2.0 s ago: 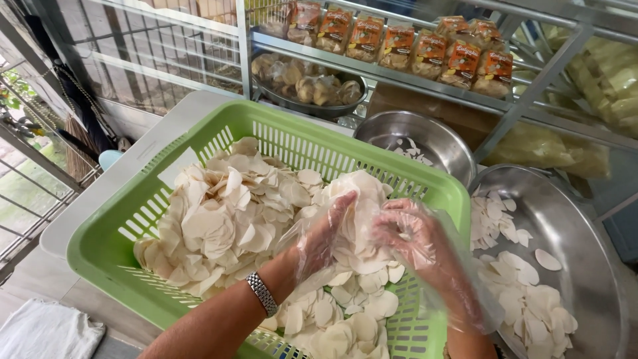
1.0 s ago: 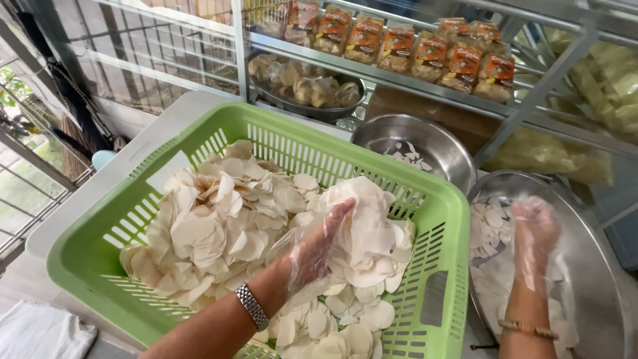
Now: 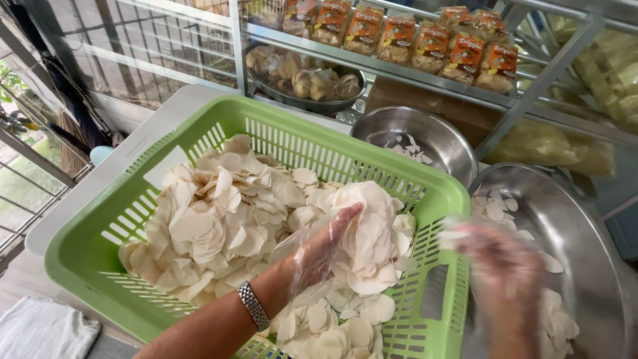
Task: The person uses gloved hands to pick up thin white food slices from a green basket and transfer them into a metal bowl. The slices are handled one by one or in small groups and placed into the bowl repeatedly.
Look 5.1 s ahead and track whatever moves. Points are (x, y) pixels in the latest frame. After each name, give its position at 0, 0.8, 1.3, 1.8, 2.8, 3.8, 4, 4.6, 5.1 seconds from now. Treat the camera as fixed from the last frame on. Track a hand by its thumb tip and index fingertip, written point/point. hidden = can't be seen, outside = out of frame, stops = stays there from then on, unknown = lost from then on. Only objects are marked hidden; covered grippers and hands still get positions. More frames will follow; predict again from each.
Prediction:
thin white slice: hidden hidden hidden hidden hidden (537, 205) (520, 209) hidden hidden
left hand: (352, 203)/(362, 206) (355, 203)/(374, 218) (364, 204)/(380, 213) (362, 199)/(375, 225) (339, 196)/(362, 205) (352, 205)/(371, 218) (351, 208)/(366, 214) (358, 209)/(364, 217) (364, 209)/(372, 219)
right hand: (480, 244)/(481, 232) (466, 257)/(445, 221) (384, 262)/(382, 237) (442, 252)/(416, 225) (456, 181)/(446, 176) (536, 217)/(540, 219) (500, 217)/(505, 216) (373, 263)/(384, 236) (553, 267)/(558, 262)

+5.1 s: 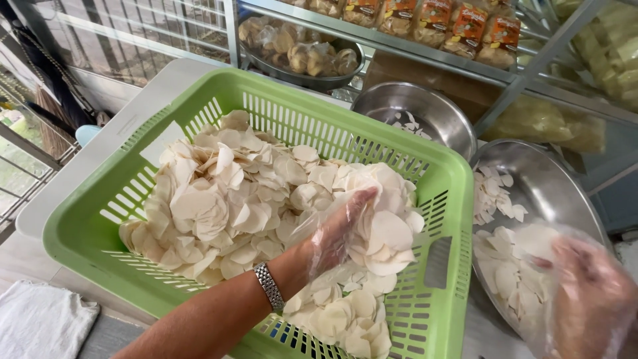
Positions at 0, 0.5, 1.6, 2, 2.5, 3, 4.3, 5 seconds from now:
handful of thin white slices: (383, 217) (383, 219) (388, 224) (378, 222) (366, 212) (354, 202) (352, 201) (355, 209)
left hand: (372, 188)/(376, 199) (376, 190)/(390, 212) (382, 196)/(405, 214) (360, 193)/(367, 196) (349, 185)/(357, 186) (336, 175)/(352, 177) (329, 180)/(342, 181) (332, 186)/(344, 188)
right hand: (556, 243)/(560, 237) (512, 268)/(493, 250) (557, 301)/(553, 281) (408, 277)/(410, 241) (475, 146)/(471, 135) (386, 213)/(386, 194) (401, 154)/(402, 151) (490, 190)/(487, 184)

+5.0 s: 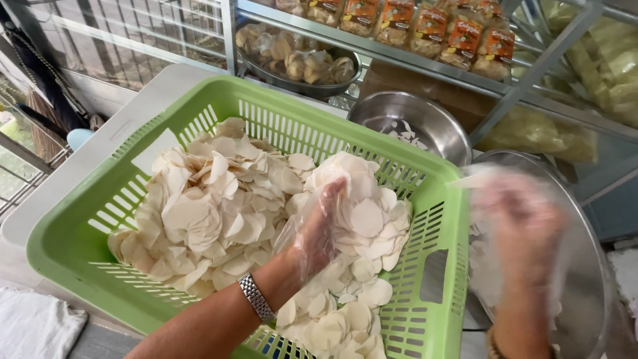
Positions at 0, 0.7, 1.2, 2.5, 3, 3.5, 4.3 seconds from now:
handful of thin white slices: (355, 202) (362, 215) (363, 208) (368, 223) (365, 219) (362, 219) (376, 242)
left hand: (334, 179)/(344, 183) (347, 186)/(364, 196) (350, 186)/(357, 194) (356, 194)/(359, 200) (351, 189)/(370, 201) (339, 192)/(351, 193) (367, 207)/(372, 216)
right hand: (485, 184)/(483, 179) (450, 193)/(447, 183) (376, 245)/(379, 212) (470, 261)/(469, 238) (388, 245)/(394, 219) (520, 198)/(525, 191) (388, 240)/(396, 204)

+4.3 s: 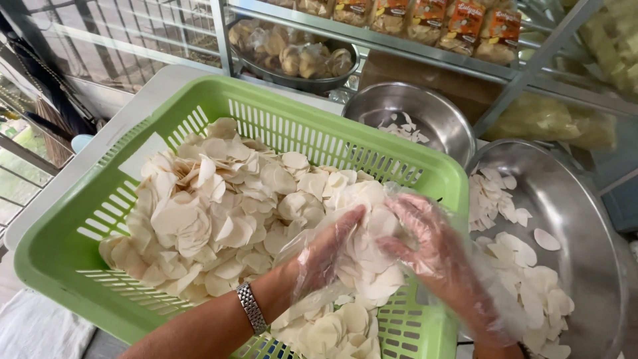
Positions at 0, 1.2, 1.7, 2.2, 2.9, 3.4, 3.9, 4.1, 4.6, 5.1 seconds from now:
handful of thin white slices: (371, 239) (374, 238) (373, 238) (374, 232) (374, 230) (371, 235) (372, 230) (372, 230) (364, 219) (368, 217)
left hand: (359, 204)/(368, 212) (355, 196)/(377, 206) (357, 201)/(369, 205) (358, 197)/(385, 204) (358, 193)/(366, 201) (357, 195)/(369, 204) (358, 193)/(395, 213) (355, 192)/(382, 205) (345, 181)/(357, 188) (349, 181)/(369, 189)
right hand: (384, 237)/(391, 200) (412, 228)/(408, 217) (397, 247)/(404, 216) (553, 256)/(558, 229) (390, 242)/(389, 228) (390, 241)/(388, 220) (389, 255)/(387, 232) (392, 273)/(386, 238) (500, 77)/(498, 81) (459, 136)/(454, 140)

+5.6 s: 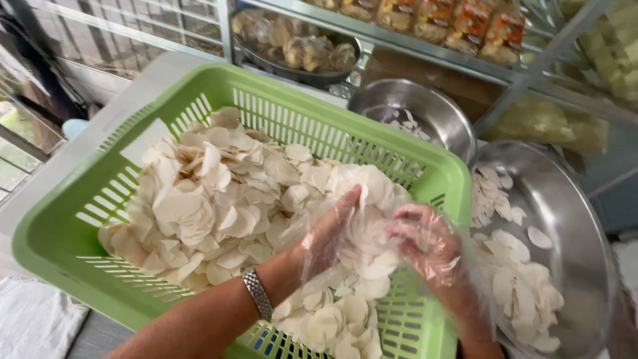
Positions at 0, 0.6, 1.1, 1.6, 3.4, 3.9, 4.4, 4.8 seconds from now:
handful of thin white slices: (370, 221) (370, 216) (375, 246) (391, 242) (379, 211) stops
left hand: (350, 178)/(356, 194) (356, 181)/(376, 189) (376, 190)/(374, 211) (407, 223)/(395, 227) (383, 183)/(399, 197) (390, 191)/(380, 195) (393, 203)/(375, 208) (385, 188)/(366, 196)
right hand: (392, 243)/(391, 227) (519, 205)/(522, 208) (395, 232)/(398, 199) (418, 209)/(423, 191) (511, 226)/(514, 214) (397, 214)/(401, 190) (411, 199)/(409, 187) (549, 252)/(554, 239)

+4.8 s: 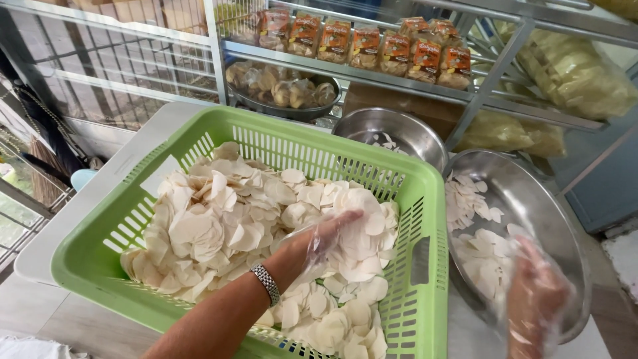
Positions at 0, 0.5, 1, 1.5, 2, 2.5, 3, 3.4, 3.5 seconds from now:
handful of thin white slices: (361, 233) (358, 238) (358, 248) (357, 246) (363, 248) (357, 247) stops
thin white slice: hidden hidden hidden (456, 229) (515, 269) hidden hidden hidden hidden
thin white slice: hidden hidden hidden hidden hidden (383, 234) (486, 273) (469, 247) (457, 242)
right hand: (520, 254)/(523, 242) (448, 252)/(440, 238) (386, 238)/(379, 229) (471, 231)/(464, 224) (508, 283)/(523, 303) (374, 250)/(376, 224) (503, 274)/(506, 266) (488, 245)/(486, 230) (477, 246)/(477, 233)

